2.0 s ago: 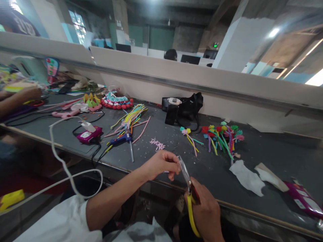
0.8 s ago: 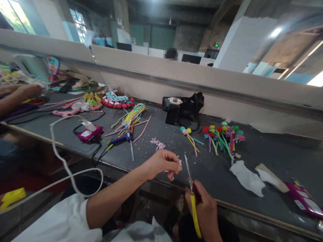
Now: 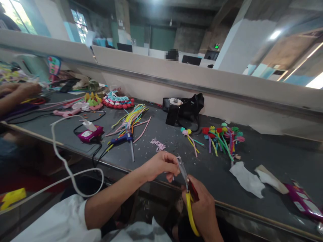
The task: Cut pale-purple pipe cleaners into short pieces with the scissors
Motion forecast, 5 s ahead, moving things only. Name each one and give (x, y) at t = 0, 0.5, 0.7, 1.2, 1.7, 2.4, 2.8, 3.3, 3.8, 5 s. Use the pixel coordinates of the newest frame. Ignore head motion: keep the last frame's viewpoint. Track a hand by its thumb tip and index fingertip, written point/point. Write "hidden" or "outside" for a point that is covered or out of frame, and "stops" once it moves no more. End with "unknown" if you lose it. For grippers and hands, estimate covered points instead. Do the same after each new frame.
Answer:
yellow and red handled scissors: (188, 190) (188, 191) (188, 191) (187, 191) (199, 175) (198, 172) (194, 176) (195, 175) (198, 175) (200, 170)
bunch of pale-purple pipe cleaner pieces: (177, 165) (177, 165) (177, 165) (177, 165) (180, 172) (180, 174) (180, 172) (180, 173) (181, 167) (182, 164)
left hand: (181, 173)/(180, 173) (182, 174)/(180, 173) (181, 174)/(181, 173) (181, 174)/(179, 172) (182, 177)/(180, 175) (183, 180)/(181, 179) (183, 174)/(182, 174) (182, 175)/(182, 175) (184, 169)/(182, 169) (186, 167)/(184, 166)
right hand: (187, 189)/(187, 177) (189, 190)/(186, 179) (188, 189)/(187, 179) (183, 188)/(182, 180) (186, 174)/(193, 163) (187, 168)/(193, 161) (184, 174)/(188, 165) (184, 175)/(187, 166) (186, 171)/(194, 162) (188, 167)/(194, 160)

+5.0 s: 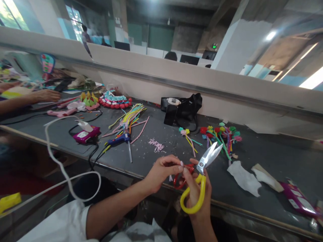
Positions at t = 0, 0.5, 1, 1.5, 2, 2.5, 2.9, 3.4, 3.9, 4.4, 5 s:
yellow and red handled scissors: (199, 171) (185, 187) (185, 187) (185, 186) (187, 186) (186, 187) (186, 189) (186, 189) (199, 177) (200, 175) (187, 187)
bunch of pale-purple pipe cleaner pieces: (181, 165) (175, 165) (175, 166) (175, 166) (176, 166) (176, 166) (176, 166) (176, 166) (181, 177) (182, 175) (176, 164)
left hand: (184, 169)/(183, 168) (181, 162)/(180, 166) (182, 164)/(178, 170) (183, 164)/(180, 169) (182, 163)/(179, 168) (183, 165)/(180, 168) (183, 165)/(179, 170) (183, 165)/(180, 169) (185, 180)/(181, 182) (179, 178)/(180, 179) (180, 165)/(178, 166)
right hand: (186, 169)/(193, 160) (179, 185)/(183, 175) (182, 184)/(185, 175) (184, 184)/(184, 175) (184, 183)/(185, 176) (185, 186)/(185, 177) (184, 186)/(185, 177) (184, 186)/(183, 180) (187, 175)/(192, 165) (188, 169)/(194, 164) (177, 183)/(181, 174)

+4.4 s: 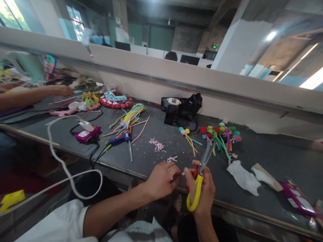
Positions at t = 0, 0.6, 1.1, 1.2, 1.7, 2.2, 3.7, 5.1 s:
yellow and red handled scissors: (199, 173) (187, 185) (182, 189) (182, 189) (183, 188) (185, 189) (186, 188) (190, 184)
bunch of pale-purple pipe cleaner pieces: (182, 174) (176, 163) (176, 164) (176, 164) (178, 166) (178, 165) (180, 167) (183, 170)
left hand: (179, 177)/(180, 178) (180, 164)/(178, 165) (180, 166)/(177, 166) (180, 166)/(177, 166) (182, 169)/(179, 169) (181, 168)/(179, 168) (184, 170)/(182, 170) (185, 173)/(182, 172)
right hand: (188, 168)/(194, 163) (177, 181)/(181, 173) (174, 185)/(177, 179) (175, 185)/(177, 179) (175, 184)/(178, 181) (176, 184)/(176, 181) (178, 183)/(177, 181) (181, 179)/(180, 176)

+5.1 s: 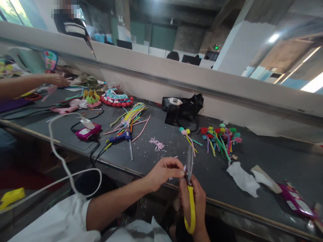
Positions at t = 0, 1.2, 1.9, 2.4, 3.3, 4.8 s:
yellow and red handled scissors: (190, 184) (192, 182) (182, 192) (183, 193) (205, 176) (186, 152)
bunch of pale-purple pipe cleaner pieces: (184, 170) (175, 166) (175, 165) (176, 164) hidden hidden
bunch of pale-purple pipe cleaner pieces: hidden hidden hidden hidden (159, 145) (168, 145)
left hand: (186, 173)/(183, 172) (178, 169)/(177, 167) (179, 167)/(176, 166) (180, 168)/(177, 166) (159, 148)/(160, 149) (170, 146)/(169, 147)
right hand: (182, 179)/(180, 175) (183, 175)/(186, 168) (176, 189)/(178, 184) (178, 189)/(179, 184) (197, 170)/(196, 168) (179, 151)/(180, 148)

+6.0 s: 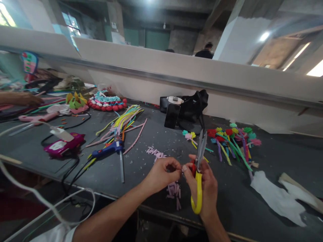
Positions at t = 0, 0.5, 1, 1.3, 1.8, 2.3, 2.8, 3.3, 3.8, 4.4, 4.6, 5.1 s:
yellow and red handled scissors: (198, 171) (188, 186) (189, 189) (189, 189) (189, 189) (189, 189) (189, 190) (206, 185) (206, 181) (189, 185) (188, 186) (188, 188)
bunch of pale-purple pipe cleaner pieces: (182, 171) (174, 156) (175, 158) (174, 158) (173, 157) (173, 157) (174, 158) (181, 167) (185, 180) (173, 156) stops
left hand: (183, 174)/(181, 173) (175, 159)/(174, 159) (177, 160)/(176, 160) (177, 161)/(175, 161) (176, 160)/(175, 160) (177, 160)/(175, 160) (177, 160)/(175, 160) (183, 171)/(181, 169) (189, 182)/(188, 183) (175, 160)/(174, 160) stops
right hand: (187, 167)/(191, 157) (187, 187)/(187, 174) (188, 189)/(187, 177) (189, 189)/(187, 177) (187, 189)/(187, 179) (187, 189)/(188, 178) (187, 189)/(188, 179) (194, 180)/(195, 173) (195, 175)/(198, 165) (188, 185)/(188, 173) (188, 187)/(187, 175) (188, 188)/(186, 177)

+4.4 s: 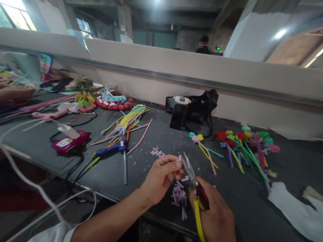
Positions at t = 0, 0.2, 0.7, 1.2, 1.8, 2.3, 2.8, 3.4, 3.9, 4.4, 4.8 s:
yellow and red handled scissors: (196, 192) (195, 193) (196, 195) (195, 195) (195, 196) (218, 192) (222, 189) (197, 194) (192, 197) stops
bunch of pale-purple pipe cleaner pieces: (180, 160) (179, 158) (180, 160) (180, 160) (181, 161) (191, 178) (197, 187) (180, 163) (178, 162) stops
left hand: (183, 164)/(181, 164) (182, 164)/(181, 165) (183, 164)/(182, 167) (183, 164)/(182, 167) (183, 165)/(182, 168) (194, 182)/(191, 184) (195, 188)/(195, 190) (182, 168)/(179, 169) (181, 167)/(177, 168) stops
right hand: (195, 192)/(196, 179) (195, 194)/(194, 180) (195, 195)/(193, 182) (195, 197)/(193, 184) (195, 199)/(193, 184) (204, 184)/(207, 172) (206, 182)/(208, 173) (190, 190)/(195, 179) (188, 195)/(190, 182) stops

